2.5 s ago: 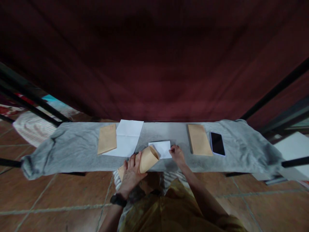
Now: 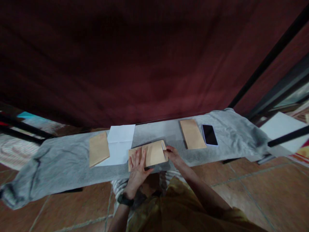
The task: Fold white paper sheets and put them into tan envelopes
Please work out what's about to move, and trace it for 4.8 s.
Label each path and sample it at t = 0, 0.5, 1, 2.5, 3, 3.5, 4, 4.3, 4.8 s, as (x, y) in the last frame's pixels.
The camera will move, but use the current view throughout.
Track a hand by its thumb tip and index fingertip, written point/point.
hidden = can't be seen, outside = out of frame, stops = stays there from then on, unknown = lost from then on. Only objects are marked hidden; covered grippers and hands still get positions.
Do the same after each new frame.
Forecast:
tan envelope: (148, 155) (154, 143) (154, 145) stops
left hand: (150, 166)/(144, 151) (161, 160)/(154, 153) (154, 162)/(149, 152) (161, 164)/(160, 155) (156, 161)/(159, 155) (161, 148)/(159, 141) (157, 148)/(155, 140) (152, 159)/(147, 152) (154, 156)/(148, 146)
right hand: (164, 152)/(164, 153) (164, 154)/(163, 151) (171, 154)/(167, 149) (166, 158)/(162, 154) (163, 163)/(158, 158) (162, 166)/(158, 158) (161, 166)/(157, 158) (161, 166)/(156, 159) (160, 163)/(158, 155)

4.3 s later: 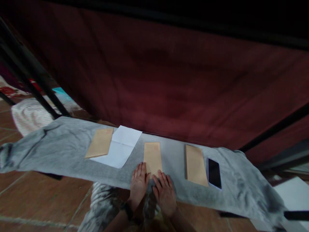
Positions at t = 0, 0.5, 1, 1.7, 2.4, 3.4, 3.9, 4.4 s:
tan envelope: (153, 159) (154, 159) (161, 164) (158, 162) stops
left hand: (148, 175)/(146, 165) (152, 172)/(149, 159) (157, 176)/(151, 165) (157, 174)/(160, 165) (167, 164)/(169, 156) (153, 195)/(156, 180) (153, 196)/(158, 183) (151, 195)/(158, 183)
right hand: (155, 188)/(153, 177) (156, 183)/(156, 173) (165, 175)/(162, 173) (160, 190)/(159, 179) (159, 191)/(159, 177) (158, 195)/(159, 181) (157, 172)/(157, 163) (159, 158)/(162, 151)

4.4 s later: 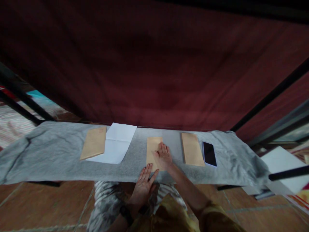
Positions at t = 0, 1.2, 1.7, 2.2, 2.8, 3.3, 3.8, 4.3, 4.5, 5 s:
tan envelope: (155, 153) (157, 153) (156, 153) (156, 154) (156, 153) (156, 144) (156, 154) (156, 154) (157, 153) (163, 150)
left hand: (153, 183)/(158, 171) (165, 150)/(163, 142) (155, 173)/(157, 163) (152, 172)/(158, 166) (159, 170)/(163, 167) (148, 158)/(148, 162) (153, 172)/(155, 174) (152, 175)/(149, 165) (150, 172)/(150, 163) (165, 165)/(161, 156)
right hand: (156, 149)/(159, 142) (163, 181)/(162, 169) (160, 183)/(162, 169) (165, 174)/(162, 164) (166, 162)/(164, 160) (165, 168)/(162, 158) (157, 181)/(155, 170) (161, 182)/(162, 168) (159, 182)/(162, 168) (163, 173)/(163, 160)

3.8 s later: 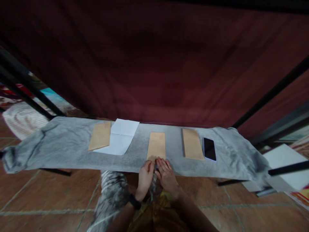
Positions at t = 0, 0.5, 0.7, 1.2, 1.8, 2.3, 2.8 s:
tan envelope: (156, 147) (157, 147) (157, 147) (163, 143) (197, 143) (194, 144) (193, 146)
left hand: (153, 162)/(155, 165) (152, 166)/(150, 157) (151, 163)/(151, 155) (165, 157)/(161, 148) (157, 162)/(157, 159) (155, 162)/(159, 156) (129, 152)/(126, 149)
right hand: (157, 172)/(156, 161) (161, 172)/(162, 160) (160, 172)/(162, 160) (163, 164)/(164, 153) (200, 152)/(197, 152) (192, 157)/(191, 159) (191, 158)/(190, 161)

